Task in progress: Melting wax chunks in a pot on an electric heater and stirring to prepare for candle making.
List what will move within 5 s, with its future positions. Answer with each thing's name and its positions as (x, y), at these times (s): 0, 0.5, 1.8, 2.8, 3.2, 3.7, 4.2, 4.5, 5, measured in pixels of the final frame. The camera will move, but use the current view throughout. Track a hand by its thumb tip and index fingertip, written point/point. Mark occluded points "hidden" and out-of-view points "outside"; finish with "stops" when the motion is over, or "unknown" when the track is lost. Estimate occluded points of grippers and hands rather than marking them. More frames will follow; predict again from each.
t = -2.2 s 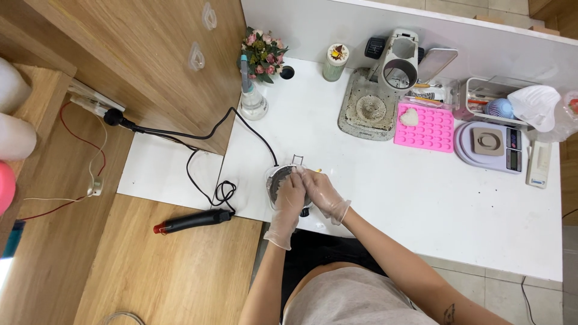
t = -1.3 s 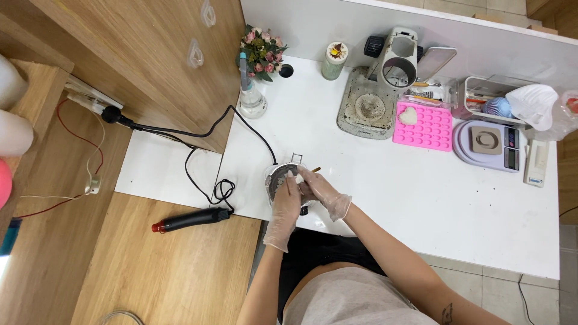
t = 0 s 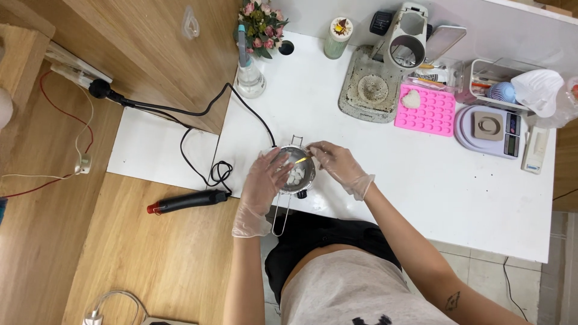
steel melting pot with wire handle: (294, 169) (294, 169) (289, 171) (291, 172) (293, 169) (308, 149) (306, 149) (308, 148) (308, 142)
small white electric heater with black knob: (292, 176) (292, 176) (292, 176) (289, 178) (292, 175) (306, 156) stops
gold stirring spoon: (302, 161) (303, 163) (301, 162) (320, 135) stops
left hand: (267, 157)/(282, 153) (250, 195)/(256, 190) (291, 206)/(294, 211) (254, 180)/(267, 180) (263, 165)/(287, 167) (270, 146)/(292, 149) (279, 175)/(292, 181) (304, 178)/(313, 177) (303, 173)/(312, 175)
right hand: (313, 150)/(309, 148) (319, 155)/(324, 155) (318, 152)/(320, 152) (321, 159)/(312, 166) (317, 146)/(302, 156) (334, 127)/(316, 144) (347, 127)/(341, 130) (342, 126)/(336, 129) (352, 134)/(345, 136)

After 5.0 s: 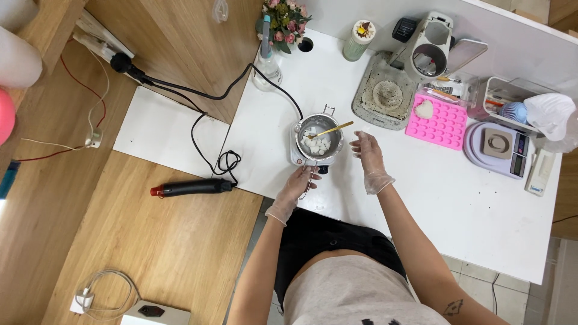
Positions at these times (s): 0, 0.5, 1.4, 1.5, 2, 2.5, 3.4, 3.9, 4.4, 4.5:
left hand: (309, 168)/(318, 171) (271, 143)/(256, 127) (270, 116)/(271, 116) (278, 117)/(286, 116) (274, 133)/(260, 114) (276, 135)/(265, 117) (300, 127)/(305, 133) (299, 144)/(312, 144) (272, 135)/(259, 120) (281, 136)/(270, 117)
right hand: (363, 133)/(355, 135) (382, 137)/(373, 139) (384, 140)/(376, 142) (385, 137)/(377, 138) (343, 141)/(340, 122) (359, 150)/(357, 133) (347, 155)/(341, 126) (325, 158)/(322, 128) (339, 153)/(344, 128) (341, 155)/(345, 130)

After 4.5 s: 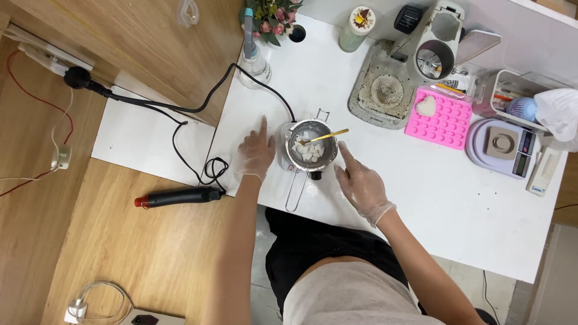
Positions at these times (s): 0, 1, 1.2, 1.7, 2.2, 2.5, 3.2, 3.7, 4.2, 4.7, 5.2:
left hand: (273, 139)/(261, 118) (278, 152)/(269, 130) (276, 151)/(270, 131) (238, 145)/(267, 137) (283, 144)/(303, 152) (278, 144)/(302, 143) (262, 172)/(256, 161) (250, 169)/(226, 156) (246, 166)/(223, 153) (261, 143)/(246, 128) (258, 149)/(239, 131)
right hand: (337, 170)/(342, 142) (343, 173)/(350, 147) (345, 174)/(350, 148) (341, 172)/(340, 146) (310, 169)/(299, 150) (316, 161)/(306, 147) (323, 167)/(322, 150) (340, 169)/(341, 152) (345, 167)/(345, 151) (349, 167)/(349, 151) (350, 166)/(349, 153)

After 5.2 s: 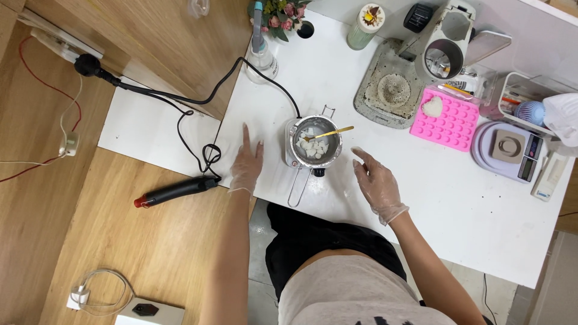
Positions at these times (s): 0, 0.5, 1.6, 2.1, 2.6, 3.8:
left hand: (262, 143)/(244, 125) (278, 161)/(266, 140) (269, 141)/(250, 123) (231, 127)/(259, 127) (284, 133)/(312, 141) (270, 99)/(249, 83)
right hand: (355, 164)/(355, 150) (353, 170)/(352, 156) (356, 171)/(356, 158) (363, 168)/(362, 155) (320, 167)/(314, 145) (365, 157)/(361, 143)

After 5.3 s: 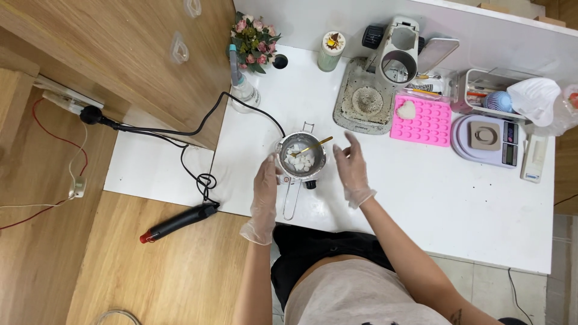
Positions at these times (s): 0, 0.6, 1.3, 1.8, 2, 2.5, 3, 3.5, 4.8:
gold stirring spoon: (312, 146) (310, 154) (303, 156) (297, 151) (301, 149) (314, 148) (319, 151) (319, 155) (321, 156)
left hand: (271, 160)/(279, 155) (299, 196)/(307, 203) (298, 194)/(293, 198) (295, 194)/(283, 176) (294, 195)/(283, 176) (294, 194)/(283, 178) (295, 195)/(284, 179) (296, 195)/(285, 181) (290, 195)/(294, 209)
right hand: (335, 147)/(347, 133) (322, 146)/(317, 147) (304, 157)/(301, 154) (302, 154)/(293, 150) (307, 152)/(300, 147) (320, 150)/(318, 145) (323, 152)/(322, 152) (323, 155)/(324, 154) (328, 142)/(328, 149)

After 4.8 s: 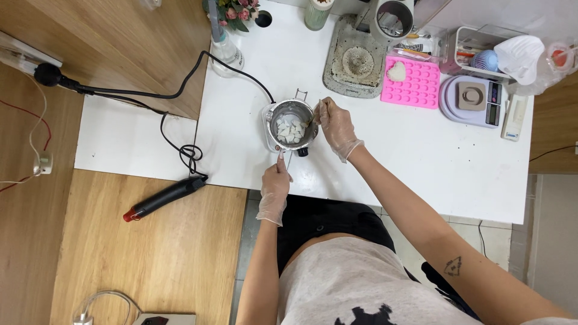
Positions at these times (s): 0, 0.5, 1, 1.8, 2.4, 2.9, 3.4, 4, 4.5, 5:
gold stirring spoon: (312, 118) (308, 117) (305, 110) (307, 110) (312, 115) (311, 121) (293, 136) (291, 132) (304, 118) (297, 124)
right hand: (320, 103)/(319, 111) (319, 103)/(315, 111) (312, 103)/(310, 107) (312, 109)/(309, 108) (319, 113)/(314, 115) (318, 118)/(316, 117) (295, 139)/(293, 137) (297, 131)/(295, 132) (315, 114)/(312, 116) (302, 126)/(301, 124)

